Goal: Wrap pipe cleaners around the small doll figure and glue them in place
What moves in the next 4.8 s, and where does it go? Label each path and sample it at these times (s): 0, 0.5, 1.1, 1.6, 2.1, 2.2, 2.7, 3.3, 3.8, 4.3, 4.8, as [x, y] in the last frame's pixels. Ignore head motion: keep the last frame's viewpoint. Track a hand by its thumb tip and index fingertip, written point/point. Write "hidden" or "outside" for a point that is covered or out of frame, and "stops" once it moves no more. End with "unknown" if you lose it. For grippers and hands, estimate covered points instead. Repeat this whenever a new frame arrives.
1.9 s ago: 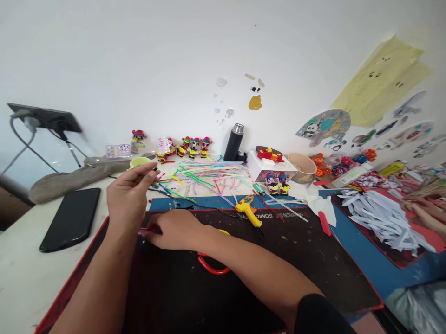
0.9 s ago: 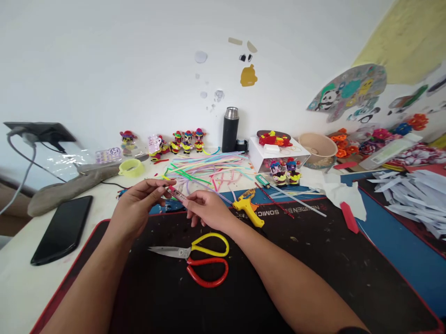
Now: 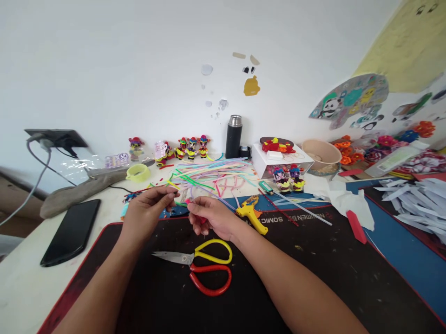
small pink lighter: [190, 203] [197, 194] [197, 196] [194, 199] [203, 190] [203, 191] [203, 191] [200, 193] [197, 197] [197, 195] [191, 200]
short dark pipe cleaner piece: [177, 195] [181, 195] [187, 198] [187, 199] [180, 197] hidden hidden hidden [188, 202] [187, 200] [180, 193]
left hand: [178, 194]/[176, 191] [185, 198]/[183, 194] [192, 204]/[192, 194] [192, 204]/[191, 195] [180, 196]/[182, 195] [179, 194]/[178, 200] [169, 190]/[159, 207] [177, 193]/[169, 210] [190, 204]/[190, 202] [187, 201]/[186, 204] [178, 196]/[177, 197]
right hand: [185, 205]/[193, 211] [190, 197]/[199, 199] [189, 198]/[198, 202] [187, 201]/[194, 203] [196, 191]/[207, 198] [195, 191]/[207, 198] [195, 192]/[207, 198] [193, 194]/[205, 200] [189, 197]/[202, 204] [191, 196]/[198, 204] [186, 201]/[191, 207]

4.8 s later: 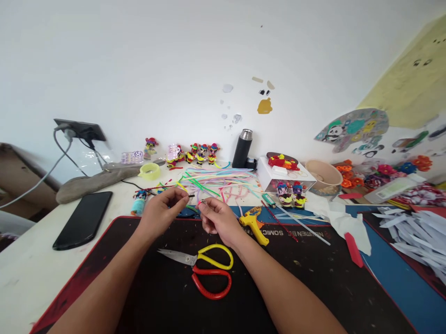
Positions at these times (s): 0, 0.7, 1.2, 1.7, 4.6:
short dark pipe cleaner piece: [192, 196] [193, 199] [197, 202] [197, 204] [197, 206]
left hand: [190, 198]/[187, 199] [193, 199]/[190, 202] [194, 203]/[193, 206] [195, 204]/[194, 207] [199, 207]/[196, 210]
right hand: [199, 203]/[199, 210] [198, 204]/[204, 221] [195, 207]/[206, 221] [195, 210]/[206, 222] [200, 203]/[208, 209]

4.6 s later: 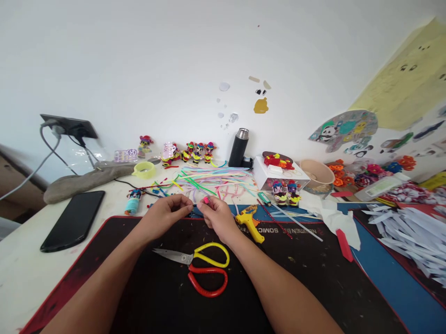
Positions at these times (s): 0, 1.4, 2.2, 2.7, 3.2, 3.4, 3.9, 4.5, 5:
small pink lighter: [206, 201] [198, 205] [192, 212] stops
left hand: [196, 206]/[192, 209] [190, 199]/[183, 206] [192, 202]/[186, 208] [193, 205]/[187, 209] stops
right hand: [196, 202]/[204, 208] [196, 201]/[198, 214] [188, 211]/[200, 224] stops

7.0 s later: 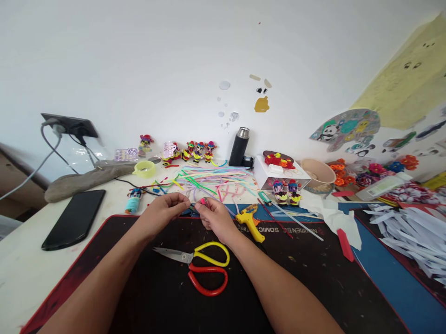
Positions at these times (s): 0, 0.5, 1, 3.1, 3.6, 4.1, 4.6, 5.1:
left hand: [195, 202]/[190, 208] [193, 198]/[187, 204] [194, 203]/[191, 207] [189, 234]/[187, 236] [188, 230]/[186, 234] [189, 206]/[185, 209] [190, 212]/[188, 213] [190, 211]/[189, 212]

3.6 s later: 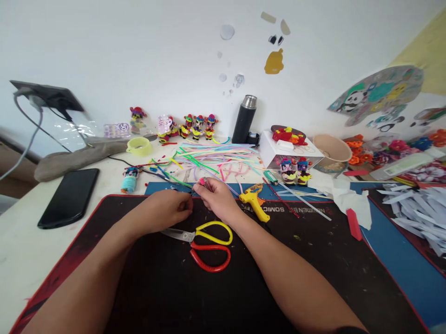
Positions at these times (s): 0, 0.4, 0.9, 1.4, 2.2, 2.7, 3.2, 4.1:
small pink lighter: hidden [202, 184] [200, 185] [202, 184] [201, 185] [199, 185] [197, 188] [194, 191]
left hand: [188, 210]/[187, 214] [188, 186]/[184, 189] [189, 192]/[188, 193] [189, 191]/[189, 192] [190, 190]/[188, 193] [185, 179]/[181, 183] [186, 179]/[183, 184] [193, 187]/[187, 190]

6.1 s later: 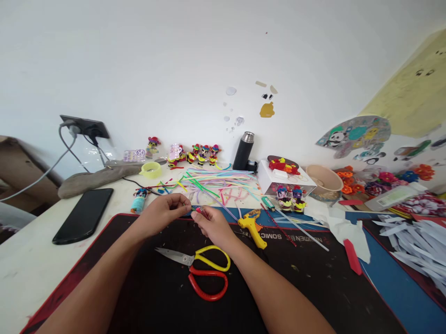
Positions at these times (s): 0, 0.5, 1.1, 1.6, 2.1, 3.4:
left hand: [194, 208]/[189, 211] [195, 210]/[190, 214] [196, 214]/[191, 216] [182, 226]/[181, 229] [185, 222]/[183, 226] [182, 221]/[184, 224]

